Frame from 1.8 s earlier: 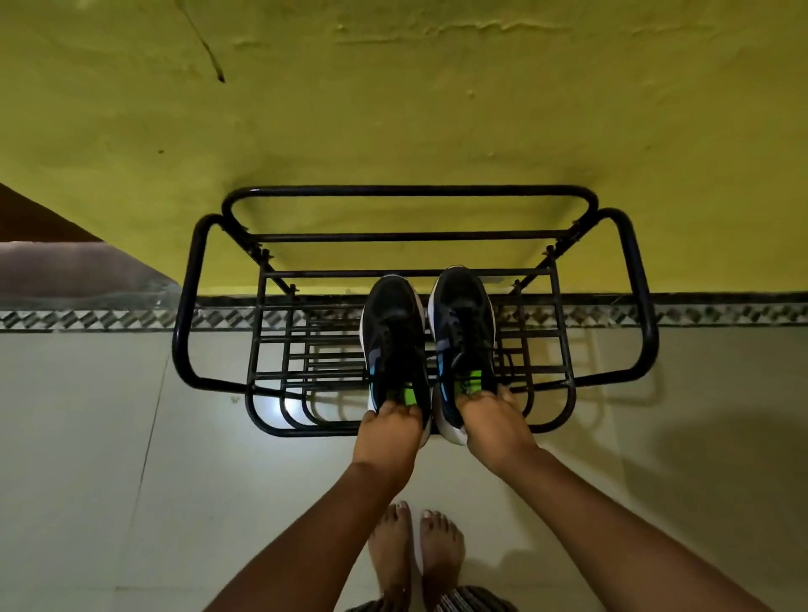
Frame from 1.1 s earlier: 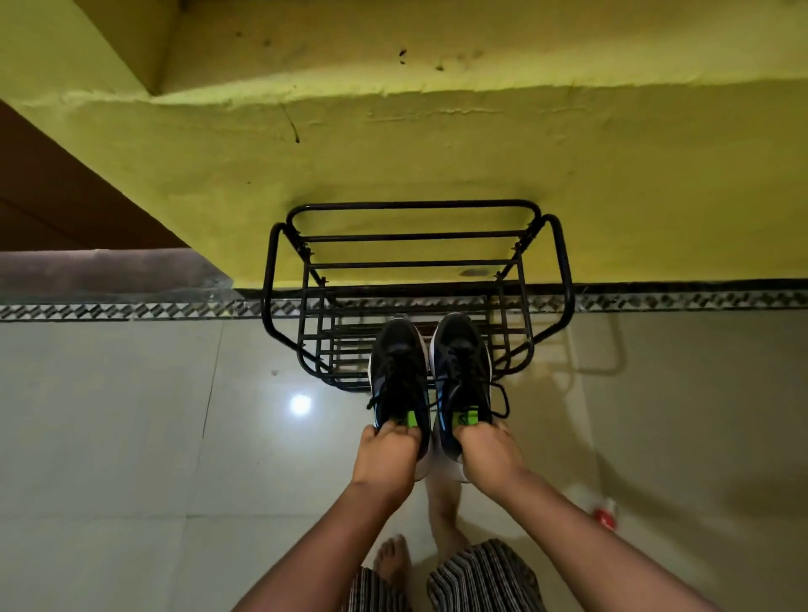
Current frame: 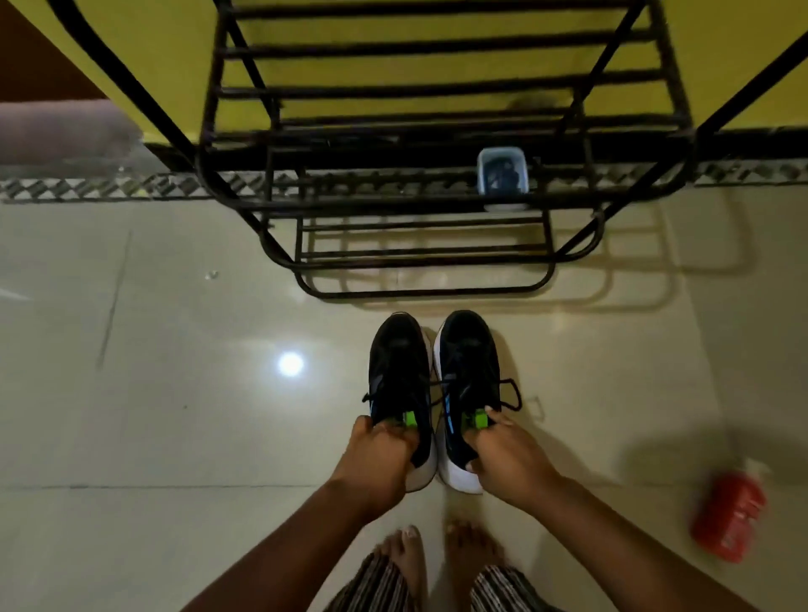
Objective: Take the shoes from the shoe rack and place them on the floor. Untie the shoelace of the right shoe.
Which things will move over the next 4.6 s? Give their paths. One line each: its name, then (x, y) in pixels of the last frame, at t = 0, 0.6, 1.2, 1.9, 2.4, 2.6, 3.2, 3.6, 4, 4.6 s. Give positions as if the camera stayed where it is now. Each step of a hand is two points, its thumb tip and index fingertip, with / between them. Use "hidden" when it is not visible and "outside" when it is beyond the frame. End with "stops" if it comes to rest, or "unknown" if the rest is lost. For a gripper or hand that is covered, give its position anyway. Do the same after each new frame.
black sneaker with white sole (left foot): (401, 391) (405, 398) (404, 404) (397, 409) stops
black sneaker with white sole (right foot): (468, 394) (458, 401) (460, 418) (459, 445) (460, 441) stops
black shoelace: (477, 382) (477, 382) (477, 382) (484, 411) (479, 396) (479, 397) (463, 404) stops
left hand: (394, 450)/(412, 437) (412, 472)/(416, 456) (419, 471)/(408, 456) (452, 499)/(444, 480) (453, 494)/(448, 478) (453, 494)/(445, 477) (452, 491)/(444, 473) stops
right hand: (471, 445)/(463, 433) (462, 470)/(465, 465) (454, 462)/(454, 447) (480, 430)/(484, 436) (460, 437)/(469, 427) (475, 429)/(476, 424) (459, 431)/(462, 431) (460, 438)/(462, 433) (463, 433)/(460, 424) (457, 428)/(458, 423)

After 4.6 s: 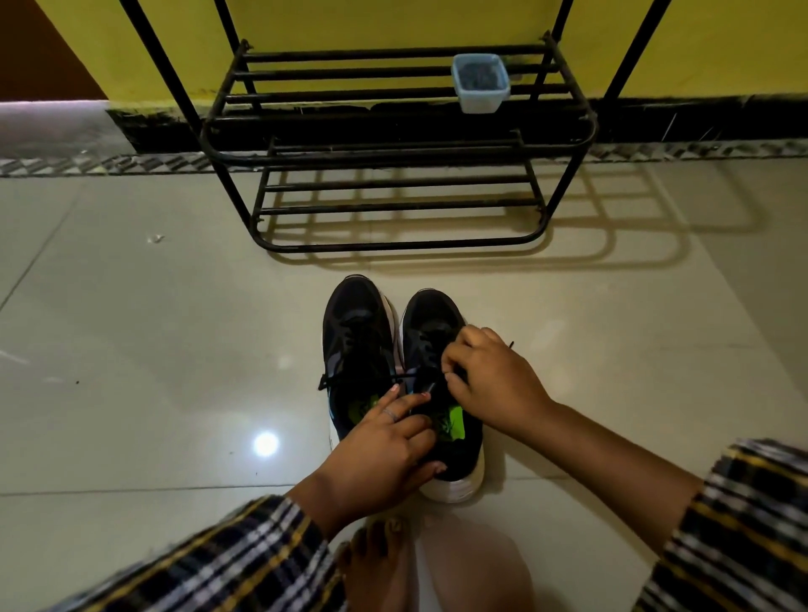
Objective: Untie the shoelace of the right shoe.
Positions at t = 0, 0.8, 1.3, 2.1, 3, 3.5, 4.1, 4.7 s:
black shoelace: (449, 365) (452, 361) (444, 370) (443, 364) (471, 310) (463, 355) (450, 368) (472, 361)
left hand: (441, 458)/(425, 442) (441, 458)/(427, 443) (441, 457)/(427, 442) (442, 457)/(427, 443) (443, 463)/(430, 446) (423, 473)/(443, 434) (442, 493)/(428, 449) (449, 483)/(431, 455)
right hand: (443, 366)/(444, 362) (441, 345)/(442, 348) (440, 372)/(446, 371) (448, 360)/(446, 357) (498, 292)/(506, 279) (469, 381)/(464, 358) (459, 400)/(457, 382) (475, 356)/(479, 360)

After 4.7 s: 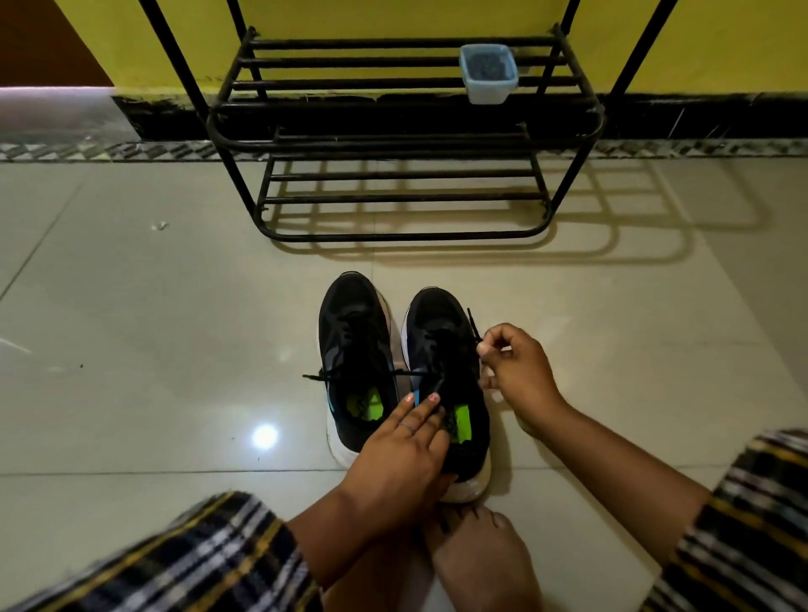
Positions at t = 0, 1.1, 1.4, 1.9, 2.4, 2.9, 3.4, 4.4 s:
black shoelace: (475, 352) (479, 351) (448, 360) (451, 360) (472, 350) (485, 361) (479, 352) (480, 359)
left hand: (451, 471)/(432, 443) (451, 475)/(437, 450) (451, 473)/(438, 449) (451, 471)/(437, 449) (451, 473)/(439, 447) (452, 475)/(441, 446) (452, 479)/(438, 455) (442, 376)/(457, 335)
right hand: (478, 347)/(482, 351) (496, 339)/(494, 343) (454, 395)/(448, 373) (473, 412)/(466, 395) (484, 351)/(491, 350) (532, 361)/(536, 369) (465, 354)/(474, 348) (479, 374)/(478, 380)

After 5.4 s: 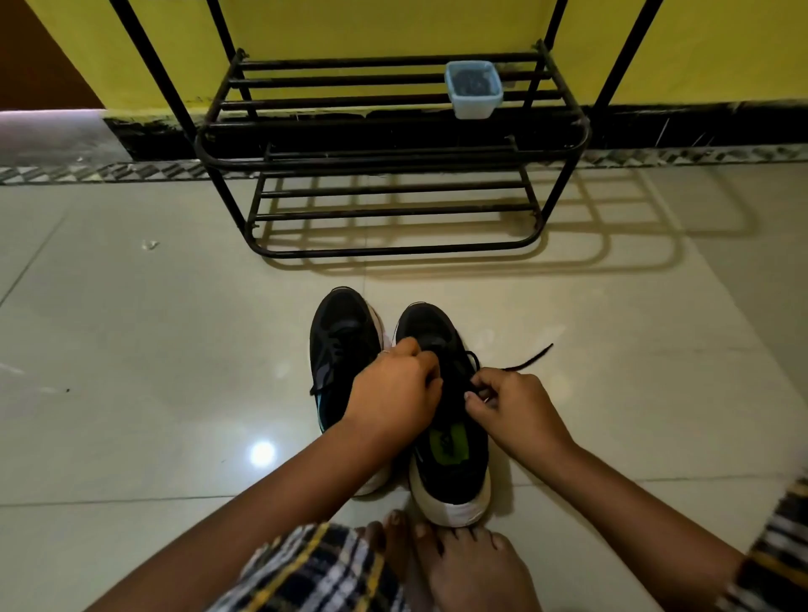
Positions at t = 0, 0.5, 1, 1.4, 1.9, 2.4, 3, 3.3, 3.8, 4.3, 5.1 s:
black shoelace: (470, 376) (450, 368) (429, 364) (448, 369) (426, 365) (444, 364) (430, 361) (431, 367) (456, 363) (440, 353) (479, 339)
left hand: (442, 367)/(437, 364) (422, 356)/(420, 327) (375, 323)/(369, 326) (424, 373)/(427, 358) (343, 345)/(346, 340) (393, 394)/(417, 365) (395, 445)/(409, 399) (398, 447)/(413, 401) (395, 446)/(414, 401) (394, 449)/(417, 403) (394, 443)/(415, 396)
right hand: (465, 391)/(468, 390) (465, 395)/(466, 394) (465, 394)/(468, 397) (462, 393)/(462, 387) (462, 391)/(466, 383) (465, 390)/(462, 372) (463, 397)/(435, 346) (437, 399)/(431, 378) (479, 359)/(480, 367) (464, 349)/(444, 349) (517, 304)/(516, 304)

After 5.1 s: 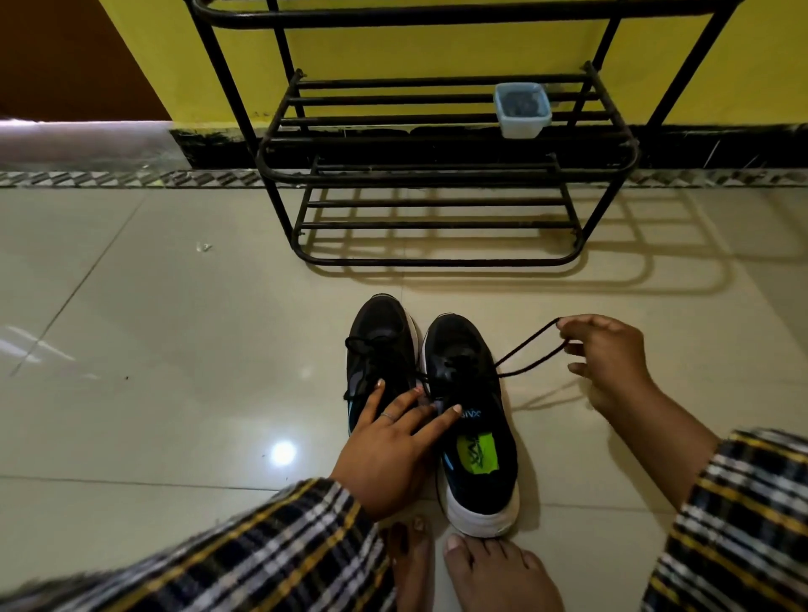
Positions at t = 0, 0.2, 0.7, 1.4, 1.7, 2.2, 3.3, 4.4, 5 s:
black shoelace: (518, 355) (491, 373) (483, 373) (495, 381) (469, 376) (477, 376) (481, 376) (478, 361) (476, 362)
right hand: (558, 322)/(557, 322) (526, 339)/(524, 318) (482, 376)/(484, 375) (503, 394)/(503, 384) (493, 423)/(465, 386) (488, 410)/(464, 379) (461, 398)/(480, 391) (478, 351)/(467, 354) (485, 359)/(465, 346)

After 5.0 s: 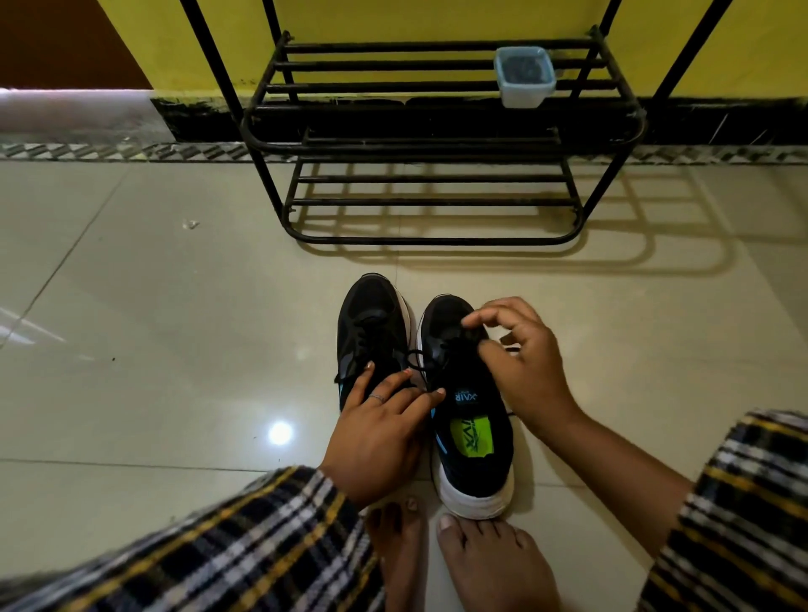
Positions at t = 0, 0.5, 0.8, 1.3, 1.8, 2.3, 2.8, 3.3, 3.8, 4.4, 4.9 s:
black shoelace: (472, 343) (465, 352) (509, 344) (469, 352) (492, 348) (459, 355) (463, 362) (466, 418) (465, 384) (486, 376) (517, 428)
right hand: (481, 340)/(461, 326) (462, 368)/(462, 362) (506, 317)/(508, 317) (462, 357)/(464, 337) (491, 336)/(490, 338) (473, 391)/(447, 352) (468, 382)/(458, 375) (450, 415)/(456, 423) (471, 375)/(455, 352) (470, 377)/(476, 365) (502, 415)/(486, 409)

